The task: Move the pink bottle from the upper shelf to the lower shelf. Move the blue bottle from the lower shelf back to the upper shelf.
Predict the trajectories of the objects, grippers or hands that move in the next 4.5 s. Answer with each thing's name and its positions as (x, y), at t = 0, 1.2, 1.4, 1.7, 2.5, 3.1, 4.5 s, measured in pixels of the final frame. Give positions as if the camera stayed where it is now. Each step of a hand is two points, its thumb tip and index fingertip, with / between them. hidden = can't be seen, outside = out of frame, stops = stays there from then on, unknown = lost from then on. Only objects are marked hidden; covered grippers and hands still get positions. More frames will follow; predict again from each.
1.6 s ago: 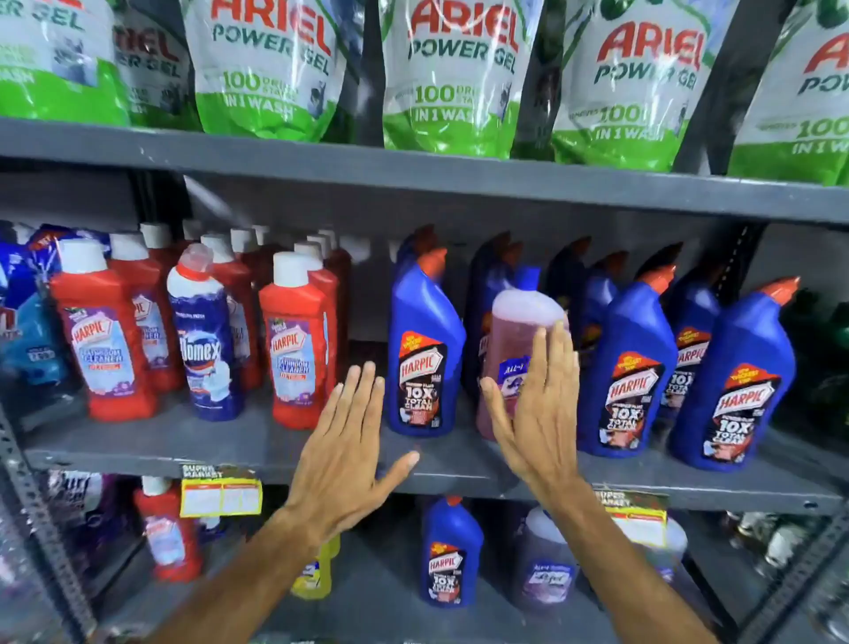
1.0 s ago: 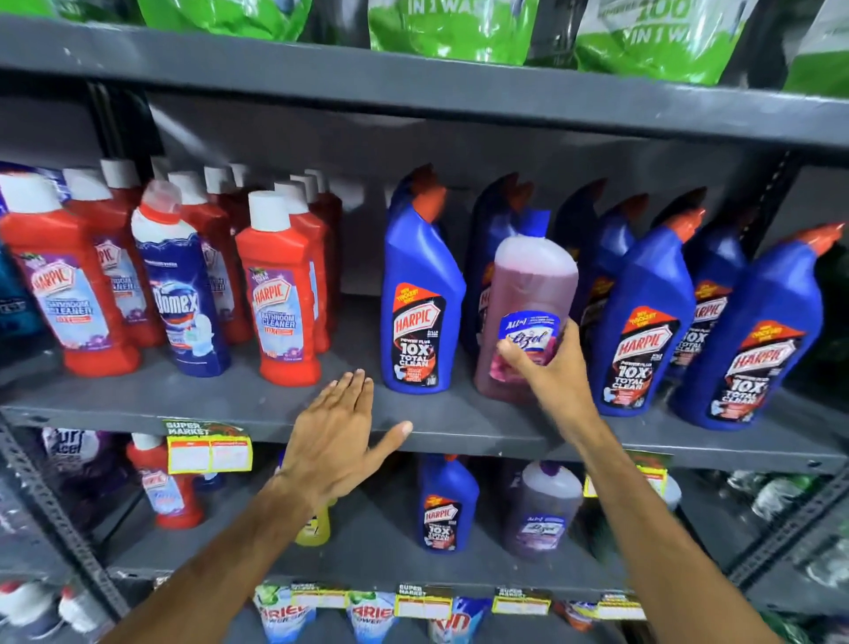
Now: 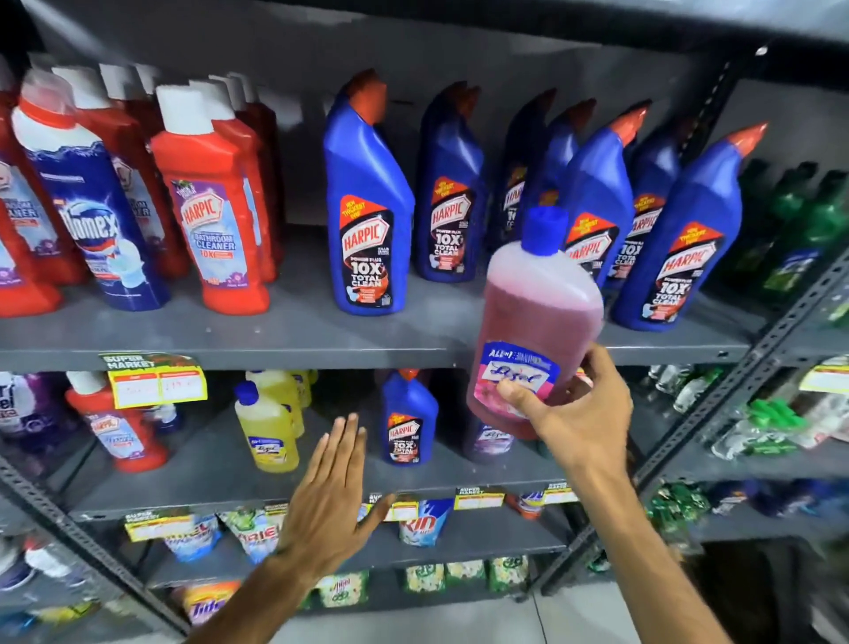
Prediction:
pink Lizol bottle: (533, 332) (462, 418) stops
blue Harpic bottle: (407, 418) (407, 418) (407, 418) (407, 418) (391, 427) (441, 338) (458, 223)
left hand: (392, 494)/(358, 431) (388, 491)/(359, 453) (387, 490)/(359, 452) (388, 489)/(360, 452) (387, 496)/(363, 451) (372, 431)/(336, 358) (370, 343)/(313, 290)
right hand: (500, 389)/(548, 359) (444, 447)/(482, 442) (437, 446)/(477, 438) (413, 457)/(446, 426) (390, 442)/(406, 413) (427, 349)/(453, 284) (439, 308)/(463, 264)

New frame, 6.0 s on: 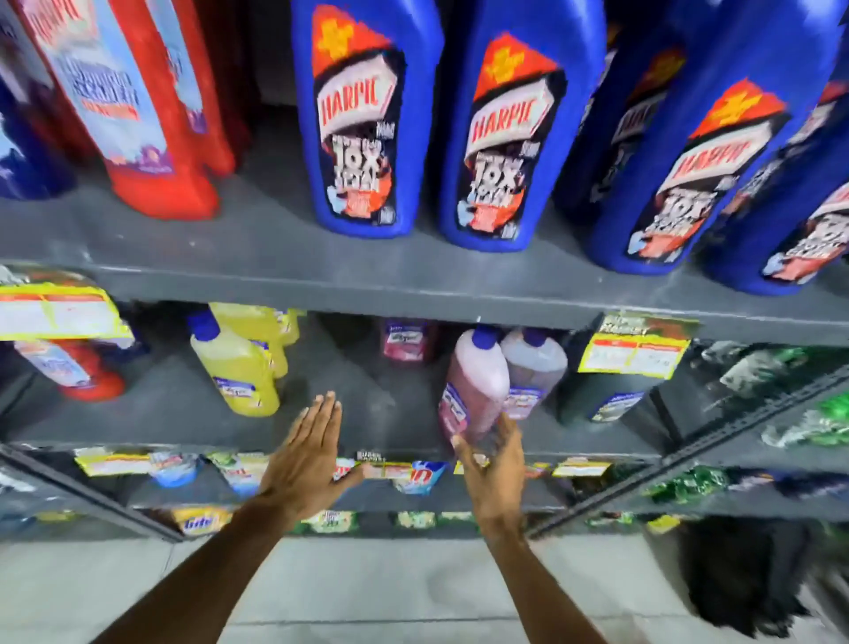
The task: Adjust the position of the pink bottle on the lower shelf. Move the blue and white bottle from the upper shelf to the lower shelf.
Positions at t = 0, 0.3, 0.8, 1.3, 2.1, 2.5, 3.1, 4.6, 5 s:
pink Lizol bottle: (474, 388) (462, 388) (403, 369) stops
blue and white Domex bottle: (20, 146) (20, 146) (20, 146) (20, 146) (20, 146) (20, 146) (20, 146) outside (98, 387)
left hand: (370, 462)/(335, 411) (367, 455)/(331, 402) (366, 454)/(331, 401) (364, 452)/(331, 397) (353, 470)/(322, 414) (191, 536)/(139, 470) outside outside (33, 467)/outside
right hand: (456, 443)/(493, 414) (447, 436)/(477, 422) (405, 419)/(424, 395) (401, 417)/(420, 388) (413, 431)/(442, 398) (287, 463)/(294, 443) outside outside (71, 429)/(99, 398)

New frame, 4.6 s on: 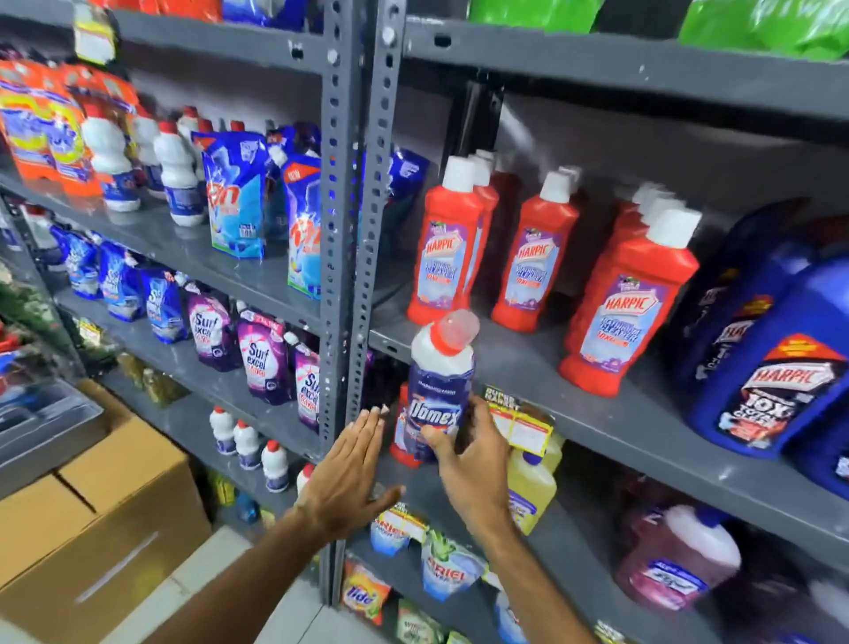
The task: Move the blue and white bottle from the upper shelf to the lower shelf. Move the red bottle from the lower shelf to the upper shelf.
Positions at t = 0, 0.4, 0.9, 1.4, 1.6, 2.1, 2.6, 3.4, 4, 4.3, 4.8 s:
blue and white Domex bottle: (439, 388) (451, 465) (465, 439) (466, 428) (462, 434) stops
red Harpic bottle: (403, 432) (403, 432) (403, 432) (403, 432) (403, 432) (416, 418) (413, 454) (511, 273) (518, 284) stops
left hand: (406, 484)/(379, 417) (409, 506)/(382, 453) (418, 488)/(385, 450) (417, 489)/(386, 449) (417, 490)/(386, 449) (417, 485)/(385, 449) (410, 519)/(378, 464) (445, 368)/(402, 310) (446, 368)/(407, 317) stops
right hand: (427, 434)/(445, 401) (440, 492)/(458, 477) (452, 464)/(472, 452) (448, 459)/(474, 440) (431, 478)/(453, 465) (405, 444)/(420, 437) (409, 482)/(421, 458) (493, 311)/(514, 290) (501, 310)/(532, 292) (489, 326)/(519, 303) (488, 331)/(516, 305)

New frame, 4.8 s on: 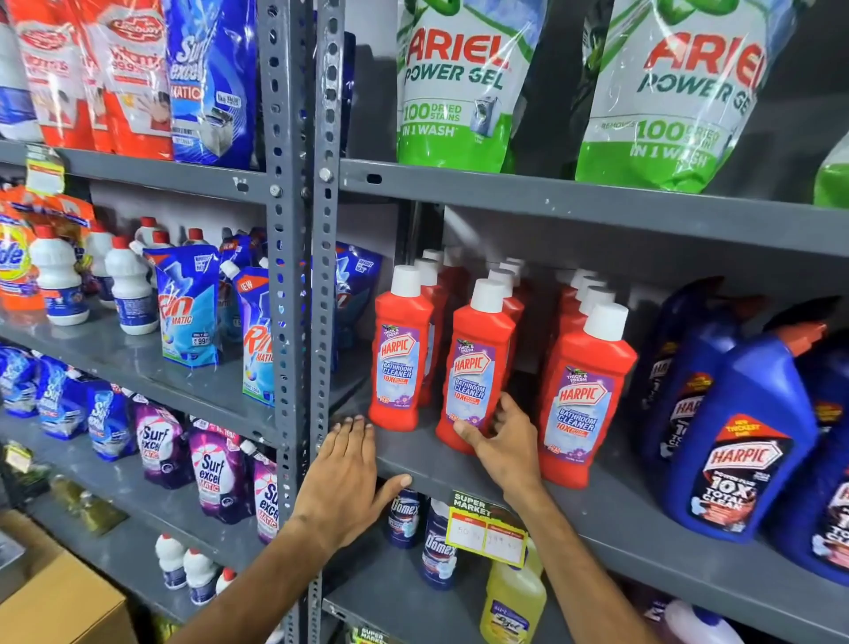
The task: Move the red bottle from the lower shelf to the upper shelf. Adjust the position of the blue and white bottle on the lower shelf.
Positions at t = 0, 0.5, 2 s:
blue and white Domex bottle: (439, 544) (439, 544) (391, 523)
left hand: (406, 474)/(366, 418) (393, 569)/(369, 500) (384, 621)/(355, 575)
right hand: (451, 427)/(476, 396) (449, 526)/(454, 496) (377, 573)/(395, 553)

